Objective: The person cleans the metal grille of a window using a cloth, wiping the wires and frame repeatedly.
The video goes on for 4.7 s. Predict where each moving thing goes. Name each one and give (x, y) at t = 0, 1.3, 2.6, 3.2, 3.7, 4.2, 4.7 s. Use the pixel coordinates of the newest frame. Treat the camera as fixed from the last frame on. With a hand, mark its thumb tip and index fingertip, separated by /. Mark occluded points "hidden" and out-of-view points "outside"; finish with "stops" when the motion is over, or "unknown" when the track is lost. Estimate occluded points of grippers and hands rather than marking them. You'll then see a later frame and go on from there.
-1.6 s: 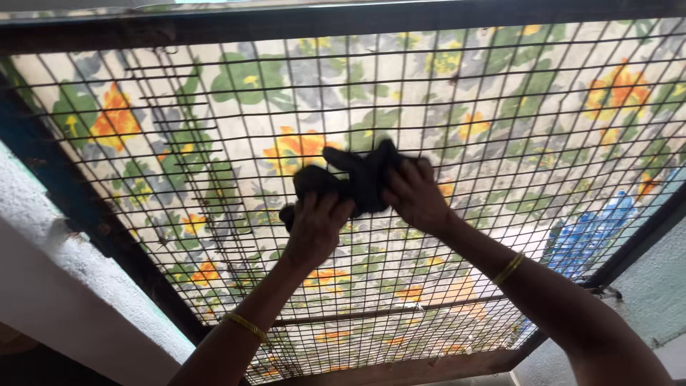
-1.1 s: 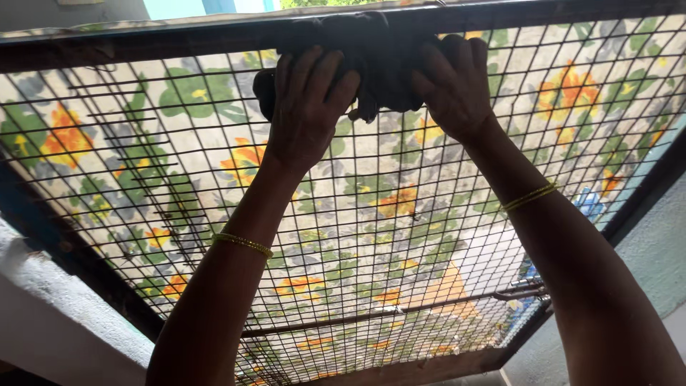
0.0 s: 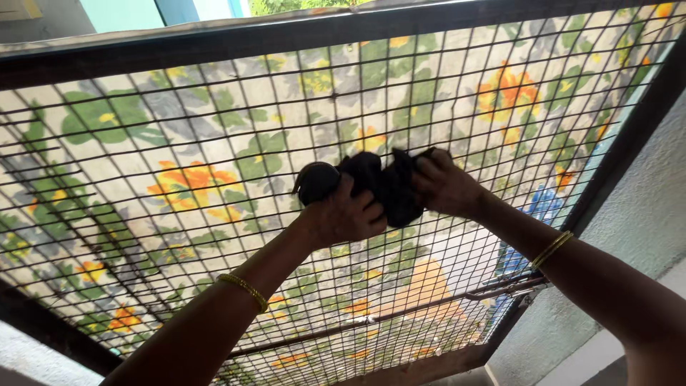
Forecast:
dark cleaning cloth: (377, 187) (463, 132) (570, 57) (545, 130) (490, 134) (384, 103) (340, 160)
left hand: (369, 216)/(375, 212) (450, 167)/(461, 154) (562, 90)/(570, 79) (531, 167)/(525, 158) (470, 164)/(464, 157) (333, 124)/(330, 124) (306, 181)/(313, 182)
right hand: (419, 187)/(417, 173) (529, 139)/(528, 139) (675, 56)/(676, 53) (580, 191)/(593, 171) (524, 171)/(531, 133) (396, 143)/(407, 96) (352, 188)/(367, 163)

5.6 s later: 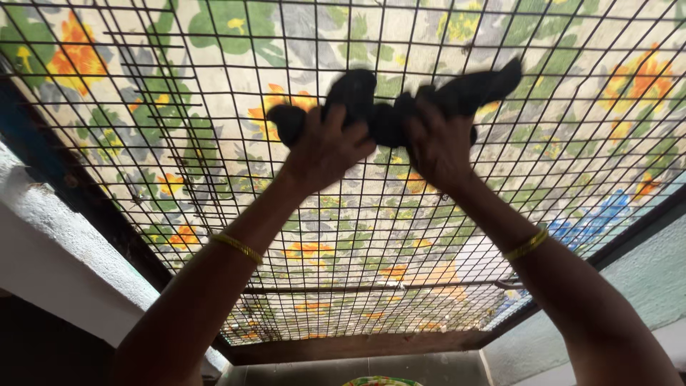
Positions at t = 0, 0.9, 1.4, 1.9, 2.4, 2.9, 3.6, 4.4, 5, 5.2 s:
dark cleaning cloth: (390, 116) (352, 127) (316, 53) (319, 135) (317, 107) (318, 125) (302, 117) (299, 129) (306, 140) (388, 69)
left hand: (357, 146)/(360, 144) (334, 144)/(345, 130) (275, 82)/(291, 32) (296, 145)/(302, 134) (289, 120)/(297, 94) (287, 134)/(294, 121) (271, 130)/(278, 113) (271, 140)/(278, 128) (283, 147)/(289, 138) (343, 98)/(358, 72)
right hand: (404, 132)/(402, 115) (374, 148)/(363, 132) (335, 53)/(350, 3) (347, 154)/(336, 142) (345, 106)/(329, 90) (343, 131)/(340, 124) (331, 128)/(313, 105) (327, 138)/(312, 121) (339, 146)/(321, 131) (418, 79)/(410, 54)

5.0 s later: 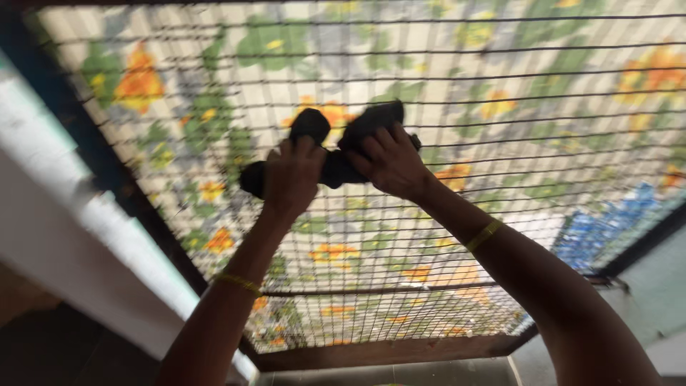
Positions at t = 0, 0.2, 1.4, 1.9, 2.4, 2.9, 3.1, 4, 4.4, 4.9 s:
dark cleaning cloth: (334, 155) (412, 91) (515, 130) (501, 175) (526, 121) (524, 142) (511, 150) (511, 145) (540, 119) (521, 139)
left hand: (313, 163)/(319, 155) (371, 118)/(385, 95) (509, 125)/(508, 122) (484, 175)/(495, 166) (504, 154)/(521, 126) (524, 151)/(531, 130) (520, 149)/(526, 128) (526, 137)/(528, 126) stops
right hand: (365, 161)/(348, 147) (439, 100)/(431, 77) (552, 131)/(563, 112) (514, 214)/(543, 188) (582, 97)/(596, 81) (565, 169)/(595, 152) (541, 187)/(578, 172) (541, 193)/(582, 178) (610, 101)/(639, 74) (580, 158)/(621, 133)

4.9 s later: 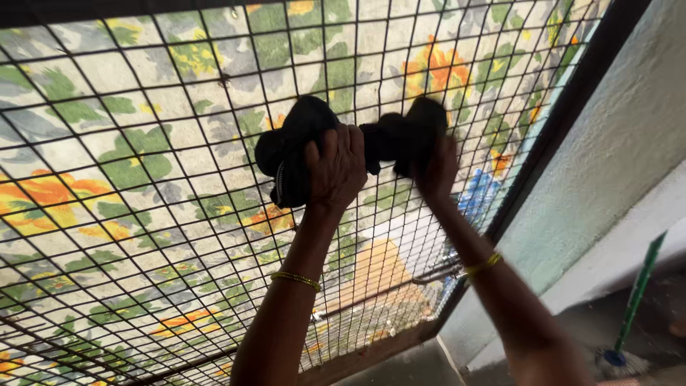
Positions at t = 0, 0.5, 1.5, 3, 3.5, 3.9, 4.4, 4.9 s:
dark cleaning cloth: (356, 145) (353, 149) (357, 156) outside outside outside (147, 330) (165, 223)
left hand: (354, 144)/(348, 131) (350, 143)/(344, 131) (348, 158)/(349, 143) outside outside outside (137, 351)/(124, 330) (154, 256)/(141, 229)
right hand: (412, 149)/(433, 124) (394, 189)/(418, 162) (410, 180)/(420, 160) outside (42, 366)/(4, 359) (4, 233)/outside (184, 328)/(176, 314) (218, 209)/(211, 194)

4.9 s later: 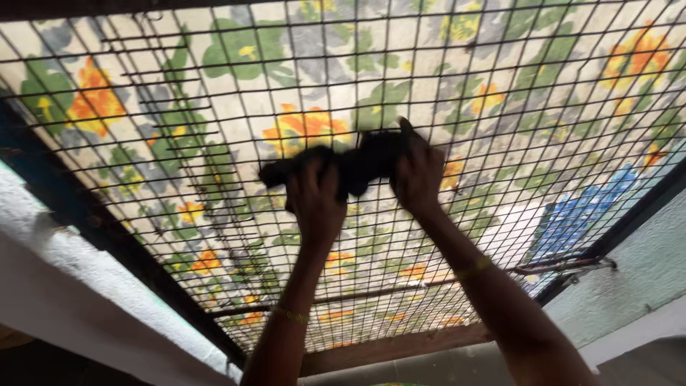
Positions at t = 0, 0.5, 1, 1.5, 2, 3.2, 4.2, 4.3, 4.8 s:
dark cleaning cloth: (352, 166) (379, 214) (394, 192) (451, 226) (483, 200) (523, 199) (537, 212) (529, 221) (622, 76)
left hand: (336, 194)/(334, 169) (369, 227)/(367, 211) (376, 212)/(380, 201) (448, 249)/(449, 228) (491, 229)/(495, 212) (518, 223)/(536, 208) (532, 233)/(557, 213) (532, 240)/(553, 222) (657, 94)/outside
right hand: (396, 160)/(395, 145) (400, 209)/(400, 194) (425, 198)/(429, 189) (475, 211)/(474, 206) (519, 202)/(521, 193) (567, 196)/(575, 192) (583, 230)/(598, 217) (569, 242)/(585, 230) (680, 114)/outside

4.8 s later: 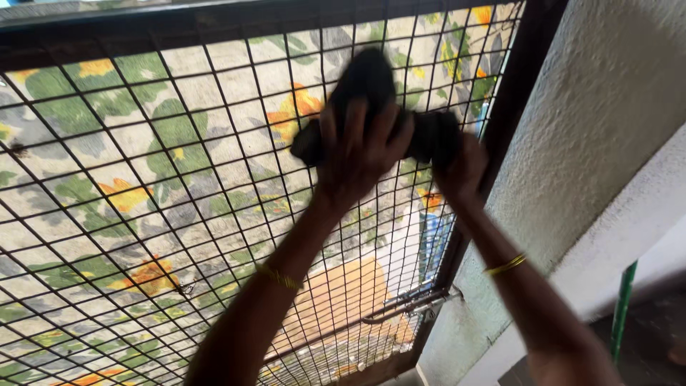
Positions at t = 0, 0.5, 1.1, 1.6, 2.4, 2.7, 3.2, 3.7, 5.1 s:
dark cleaning cloth: (381, 120) (383, 20) (379, 42) (381, 53) (370, 47) (378, 42) (378, 52) (374, 70) (384, 59)
left hand: (390, 136)/(401, 114) (347, 38)/(354, 6) (355, 35)/(354, 43) (352, 35)/(349, 45) (346, 42)/(348, 28) (347, 42)/(347, 28) (347, 44)/(344, 33) (350, 46)/(347, 37) (347, 39)/(344, 48)

